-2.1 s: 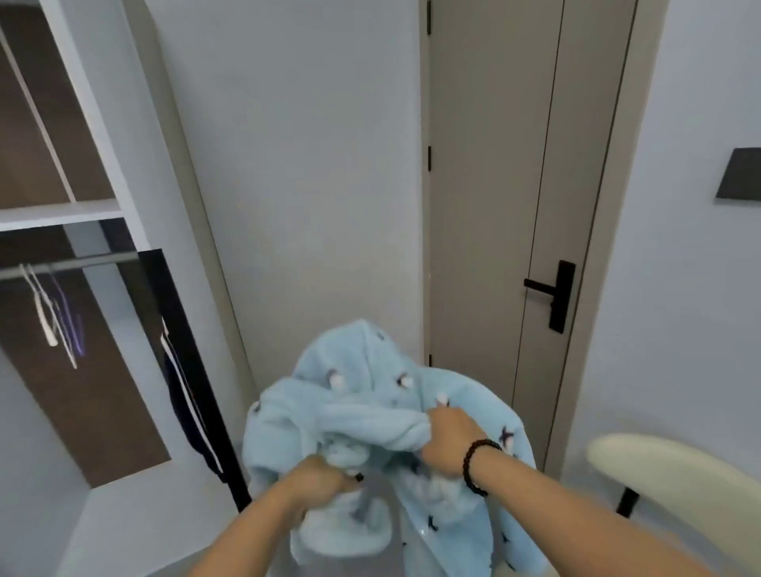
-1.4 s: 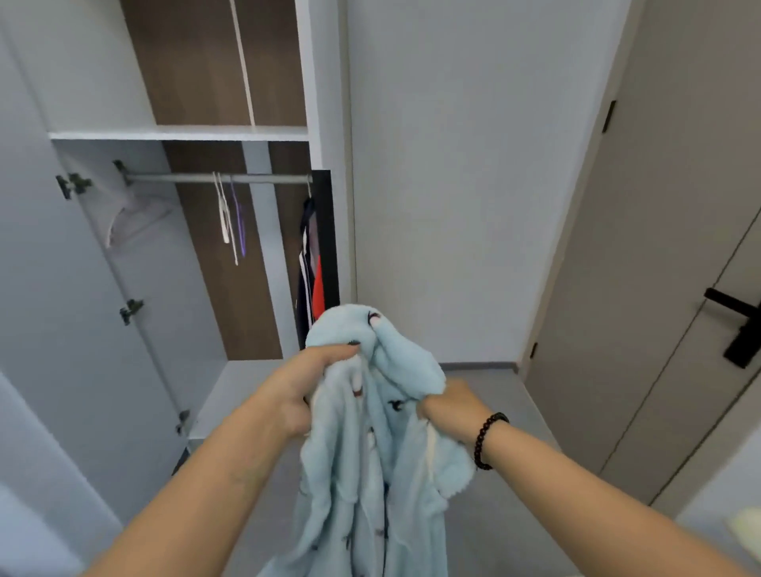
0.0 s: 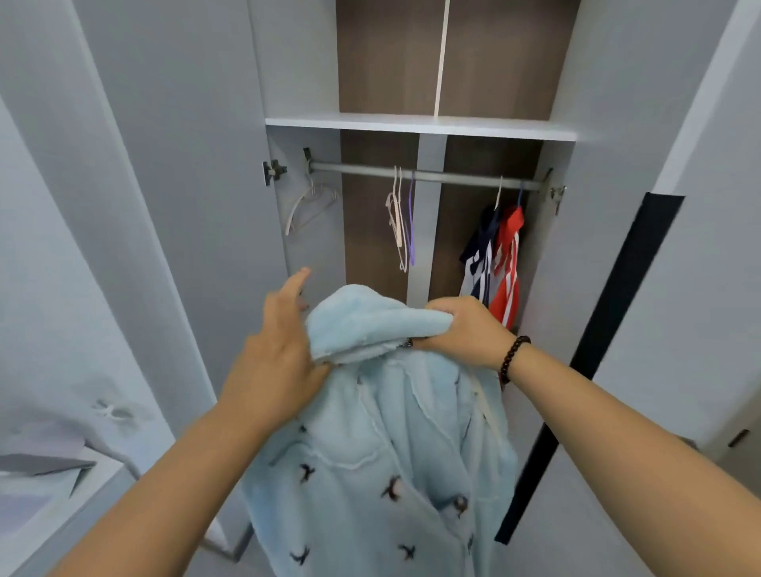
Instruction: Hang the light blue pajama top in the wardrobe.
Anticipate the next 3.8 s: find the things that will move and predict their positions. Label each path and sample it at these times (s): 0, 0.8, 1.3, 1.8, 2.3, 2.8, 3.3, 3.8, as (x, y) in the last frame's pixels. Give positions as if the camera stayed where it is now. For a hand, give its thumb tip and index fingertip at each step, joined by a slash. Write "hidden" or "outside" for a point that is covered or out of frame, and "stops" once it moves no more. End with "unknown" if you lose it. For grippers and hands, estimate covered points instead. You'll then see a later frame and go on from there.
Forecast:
light blue pajama top: (380, 440) (359, 289) (350, 258) (324, 239) (321, 251) (321, 290) (328, 295) (368, 256)
purple hanger: (411, 224) (411, 224) (411, 224) (414, 223) (423, 212) (437, 242) (418, 259) (403, 260)
left hand: (342, 362)/(315, 270) (339, 249)/(344, 245) (334, 231)/(339, 225) (321, 217)/(324, 212) (322, 208)/(327, 205) (339, 245)/(336, 236) (336, 223)/(327, 231) (382, 187)/(366, 198)
right hand: (405, 344)/(411, 328) (391, 251)/(394, 250) (415, 214)/(414, 213) (407, 210)/(407, 216) (423, 194)/(421, 205) (437, 230)/(436, 234) (417, 236)/(419, 253) (400, 241)/(403, 254)

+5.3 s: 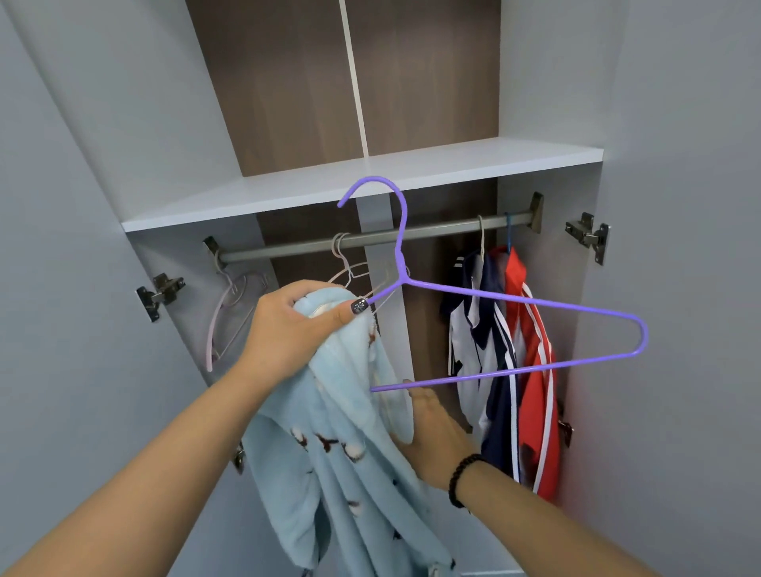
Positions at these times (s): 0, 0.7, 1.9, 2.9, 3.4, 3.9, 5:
light blue pajama top: (339, 440) (338, 423) (344, 412) (381, 513) outside outside (444, 371)
purple hanger: (428, 321) (329, 387) (319, 363) (333, 448) (238, 560) outside (460, 302)
left hand: (359, 302)/(346, 293) (259, 356)/(250, 352) (277, 367)/(245, 383) (299, 483)/(264, 492) outside/(110, 552) outside/(93, 564) (422, 362)/(418, 373)
right hand: (377, 431)/(402, 377) (435, 346)/(438, 340) (452, 327)/(453, 335) (379, 440)/(431, 362) (345, 551)/(333, 477) outside (476, 330)/(472, 327)

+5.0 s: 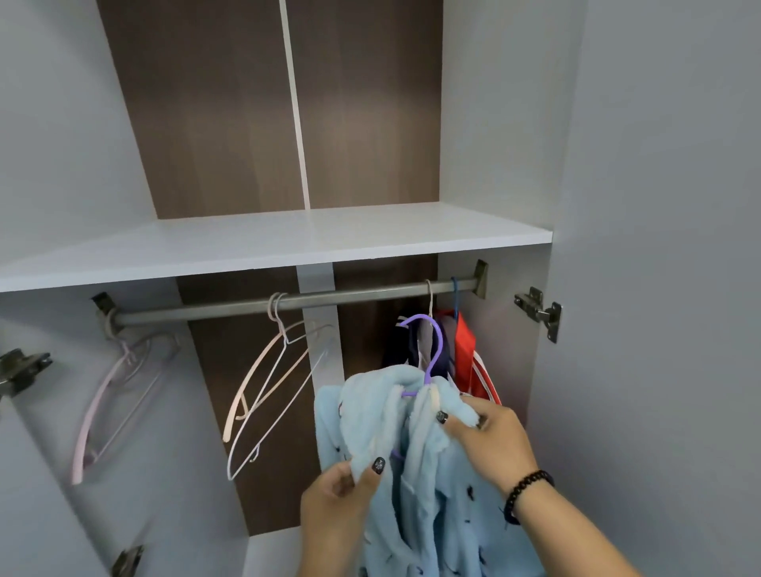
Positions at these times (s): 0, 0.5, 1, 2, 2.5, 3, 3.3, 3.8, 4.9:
light blue pajama top: (410, 476) (410, 436) (384, 387) (385, 402) (397, 399) (390, 410) (384, 400) (382, 408) (384, 393)
purple hanger: (426, 387) (409, 348) (382, 303) (376, 324) stops
left hand: (384, 463)/(380, 482) (377, 393)/(379, 404) (367, 352)/(369, 350) (367, 394)/(364, 396) (361, 391)/(358, 388) (353, 409)/(360, 402) (355, 408)/(364, 401) (355, 416)/(359, 404) (364, 404)/(368, 398)
right hand: (444, 420)/(439, 416) (435, 388)/(422, 361) (397, 331)/(400, 314) (391, 364)/(386, 361) (377, 373)/(391, 377) (375, 402)/(373, 405) (366, 400)/(379, 409) (370, 401)/(373, 394) (370, 380)/(363, 371)

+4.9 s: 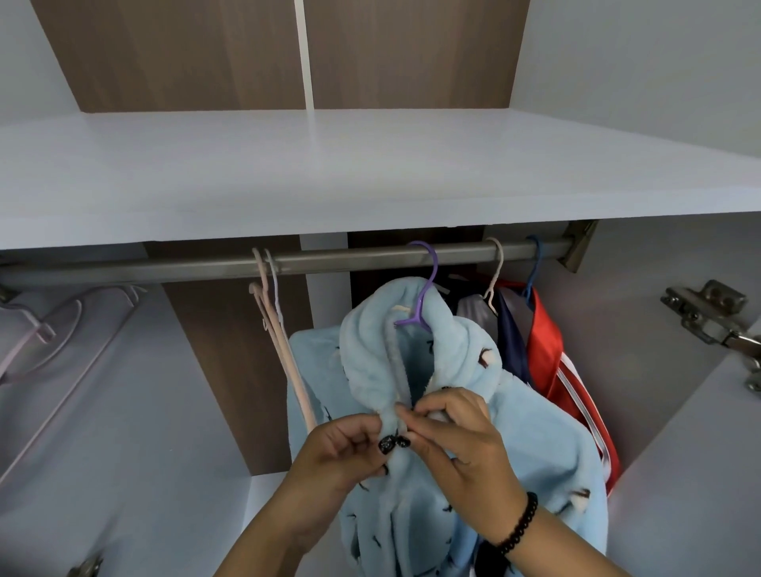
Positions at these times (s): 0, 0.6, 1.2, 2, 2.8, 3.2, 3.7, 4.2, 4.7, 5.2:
light blue pajama top: (428, 440) (434, 452) (429, 457) (424, 451) (437, 424) (436, 438) (433, 441) (427, 440) (434, 429) (436, 425)
purple hanger: (416, 318) (416, 318) (416, 318) (416, 318) (416, 318) (416, 318) (416, 318) (416, 318) (416, 318) (421, 301)
left hand: (392, 450)/(398, 437) (390, 437)/(403, 436) (381, 449)/(389, 450) (385, 438)/(386, 441) (399, 412)/(394, 441) (398, 408)/(400, 439) (395, 409)/(399, 435) (393, 422)/(399, 441) (404, 439)/(401, 467) (396, 419)/(407, 405)
right hand: (407, 423)/(395, 402) (418, 432)/(410, 417) (409, 429)/(382, 417) (413, 434)/(398, 422) (411, 453)/(424, 460) (420, 422)/(419, 446) (413, 430)/(406, 442) (415, 422)/(410, 440) (424, 444)/(428, 467) (486, 380)/(487, 358)

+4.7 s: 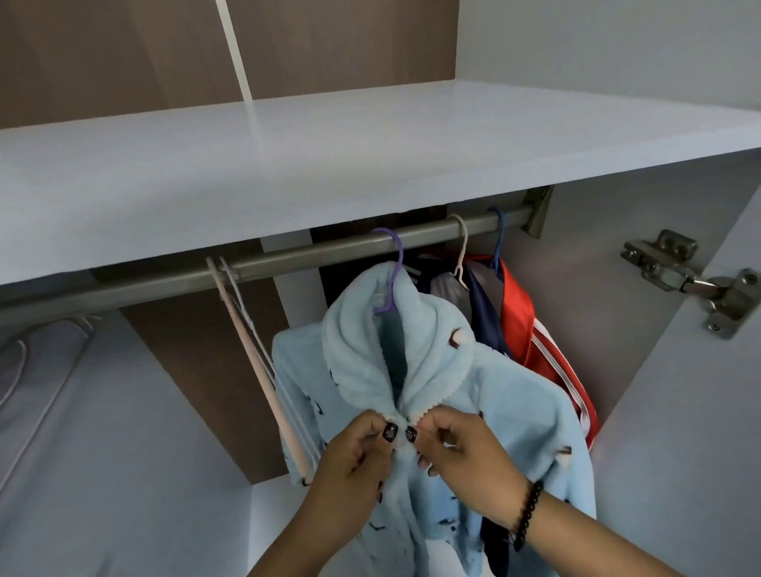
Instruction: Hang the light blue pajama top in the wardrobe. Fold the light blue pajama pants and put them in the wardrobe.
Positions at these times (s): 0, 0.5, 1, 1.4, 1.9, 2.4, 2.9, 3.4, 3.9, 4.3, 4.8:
light blue pajama top: (422, 410) (424, 407) (389, 403) (423, 403) (419, 402) (416, 438) stops
purple hanger: (390, 305) (390, 289) (386, 273) (422, 260) (419, 246) stops
peach hanger: (259, 369) (259, 369) (259, 369) (242, 375) (266, 384) (257, 361) stops
white wire hanger: (271, 363) (271, 363) (257, 338) (279, 356) (286, 381) (277, 398) stops
left hand: (391, 430)/(392, 457) (381, 410)/(390, 395) (315, 404)/(270, 362) (318, 430)/(302, 400) (366, 498)/(335, 448) outside/(357, 517) outside unknown
right hand: (412, 430)/(418, 452) (464, 357)/(463, 336) (386, 362)/(395, 350) (440, 351)/(437, 344) (436, 435)/(444, 374) (459, 537)/(458, 463) outside unknown

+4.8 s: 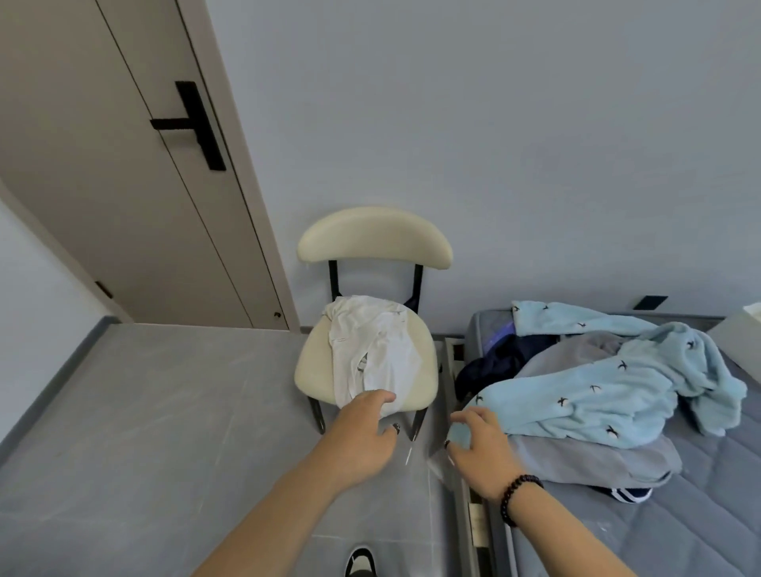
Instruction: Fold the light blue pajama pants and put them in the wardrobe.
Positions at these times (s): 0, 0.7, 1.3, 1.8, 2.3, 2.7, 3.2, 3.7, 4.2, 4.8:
light blue pajama pants: (618, 387) (618, 387) (601, 377) (604, 316) (575, 267) (482, 245) (269, 286) outside hidden hidden
left hand: (391, 421)/(393, 387) (462, 362)/(464, 346) (487, 349)/(485, 341) (490, 320)/(476, 303) (448, 244)/(460, 230) (403, 192)/(421, 172) (115, 228)/(92, 200) outside unknown
right hand: (448, 442)/(449, 414) (520, 397)/(538, 396) (536, 399)/(540, 412) (510, 328)/(511, 321) (485, 254)/(485, 247) (457, 270)/(475, 245) (294, 242)/(300, 265) outside outside outside

